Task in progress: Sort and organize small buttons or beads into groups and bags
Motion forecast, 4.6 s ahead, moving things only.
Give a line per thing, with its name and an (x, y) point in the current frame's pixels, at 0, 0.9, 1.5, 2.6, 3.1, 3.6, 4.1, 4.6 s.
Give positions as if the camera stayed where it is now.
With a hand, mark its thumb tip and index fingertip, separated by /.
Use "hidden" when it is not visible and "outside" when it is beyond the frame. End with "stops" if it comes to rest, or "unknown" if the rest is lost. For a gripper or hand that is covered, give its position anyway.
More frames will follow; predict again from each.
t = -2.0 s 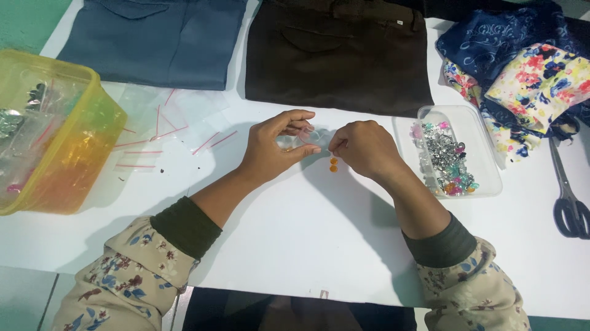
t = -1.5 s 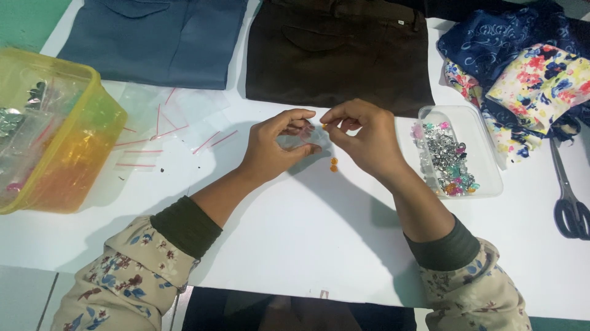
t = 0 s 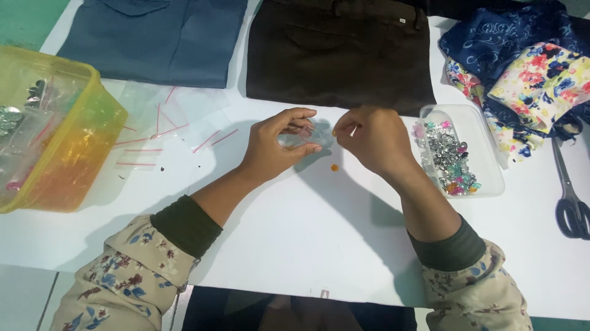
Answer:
small clear zip bag of orange buttons: (312, 136) (309, 139) (307, 140) (304, 138) (303, 147) (305, 153) (274, 172) (136, 183)
orange button: (335, 167) (335, 167) hidden (315, 133) hidden hidden hidden hidden
left hand: (319, 148)/(315, 114) (320, 146)/(314, 113) (319, 146)/(314, 115) (321, 146)/(317, 115) (308, 129)/(322, 106) (308, 135)/(312, 106) (279, 161)/(275, 118) (173, 195)/(175, 188)
right hand: (340, 136)/(341, 129) (338, 157)/(336, 154) (340, 161)/(340, 168) (324, 136)/(321, 131) (323, 140)/(318, 132) (313, 132)/(314, 118) (268, 147)/(273, 131) (146, 169)/(146, 148)

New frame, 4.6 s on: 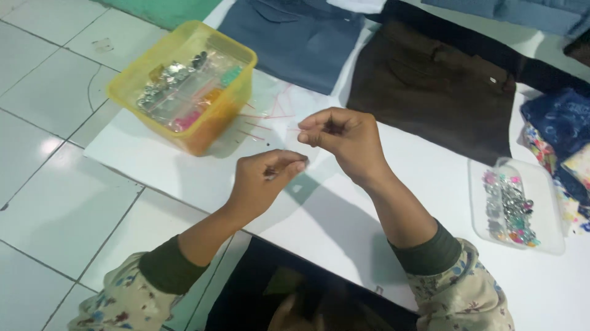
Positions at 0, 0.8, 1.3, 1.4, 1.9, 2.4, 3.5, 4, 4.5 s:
small clear zip bag of orange buttons: (297, 144) (192, 68) (201, 82) (202, 87) (205, 94) (228, 95) hidden hidden hidden
left hand: (303, 163)/(304, 159) (159, 58)/(151, 40) (178, 88)/(167, 65) (182, 81)/(181, 67) (183, 91)/(187, 90) (312, 120)/(317, 111) (513, 238)/(512, 230) (513, 207)/(516, 208) (509, 218)/(510, 215)
right hand: (297, 138)/(301, 122) (209, 62)/(198, 39) (207, 88)/(196, 58) (205, 88)/(200, 85) (209, 86)/(208, 86) (344, 139)/(339, 130) (540, 239)/(536, 228) (537, 224)/(530, 213) (540, 240)/(536, 228)

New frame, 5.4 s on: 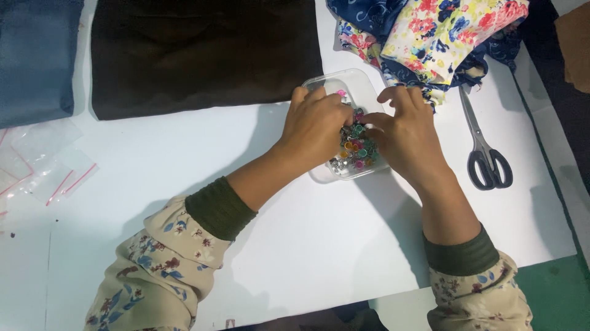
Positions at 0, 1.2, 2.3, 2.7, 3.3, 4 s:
silver metal button: hidden hidden (284, 125) (229, 143) (226, 149) (224, 146)
left hand: (335, 129)/(345, 127) (313, 130)/(324, 128) (279, 131)/(272, 129) (220, 146)/(220, 146) (216, 154)/(215, 156) (310, 129)/(310, 119)
right hand: (373, 129)/(367, 121) (354, 128)/(348, 121) (339, 111)/(339, 113) (234, 161)/(232, 163) (242, 148)/(242, 147) (345, 107)/(340, 104)

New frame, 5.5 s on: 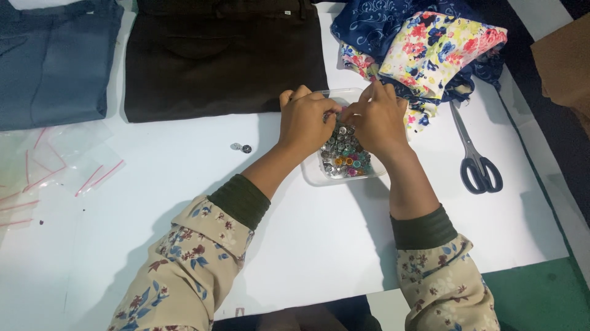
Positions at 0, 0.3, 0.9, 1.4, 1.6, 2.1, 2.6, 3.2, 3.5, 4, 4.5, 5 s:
silver metal button: hidden hidden hidden hidden hidden hidden (263, 129) (232, 154) stops
left hand: (331, 116)/(337, 112) (332, 117)/(336, 113) (333, 119)/(337, 115) (335, 120)/(338, 115) (329, 122)/(333, 116) (330, 125)/(334, 120) (259, 133)/(259, 129) (228, 155)/(229, 152) (239, 149)/(240, 143) (322, 155)/(321, 147) (332, 157)/(332, 150) (331, 147)/(328, 147)
right hand: (350, 119)/(346, 120) (351, 117)/(350, 116) (351, 115)/(354, 114) (348, 124)/(348, 120) (347, 123)/(348, 118) (342, 126)/(345, 121) (306, 114)/(306, 111) (256, 156)/(255, 150) (270, 155)/(264, 142) (350, 172)/(344, 152) (351, 147)/(345, 137) (353, 150)/(345, 144)

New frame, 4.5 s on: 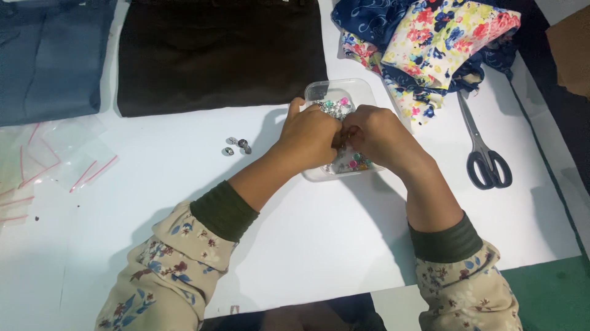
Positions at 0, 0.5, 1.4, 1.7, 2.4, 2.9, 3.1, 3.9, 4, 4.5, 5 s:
dark metal button: hidden hidden hidden hidden hidden hidden (255, 132) (232, 158) stops
left hand: (331, 152)/(331, 145) (329, 141)/(326, 141) (336, 115)/(336, 110) (332, 119)/(334, 117) (333, 122)/(336, 117) (295, 130)/(299, 126) (242, 140)/(248, 134) (220, 160)/(219, 147) (219, 158)/(215, 141) (303, 137)/(307, 122) (325, 130)/(324, 128)
right hand: (351, 141)/(345, 131) (351, 144)/(343, 138) (346, 112)/(342, 100) (355, 119)/(347, 112) (344, 131)/(345, 124) (337, 119)/(341, 118) (307, 119)/(309, 129) (249, 156)/(249, 154) (250, 158)/(250, 155) (368, 114)/(363, 107) (353, 122)/(346, 113)

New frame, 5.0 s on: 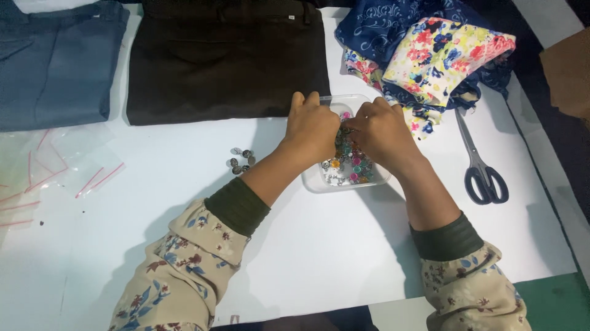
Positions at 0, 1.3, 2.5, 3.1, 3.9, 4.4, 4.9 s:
left hand: (326, 142)/(325, 140) (337, 162)/(334, 151) (336, 132)/(337, 133) (337, 136)/(339, 135) (334, 136)/(338, 137) (331, 135)/(340, 129) (327, 134)/(342, 122)
right hand: (354, 135)/(347, 126) (353, 157)/(354, 141) (361, 133)/(364, 129) (351, 156)/(343, 149) (339, 163)/(331, 156) (354, 136)/(346, 133) (343, 151)/(341, 139)

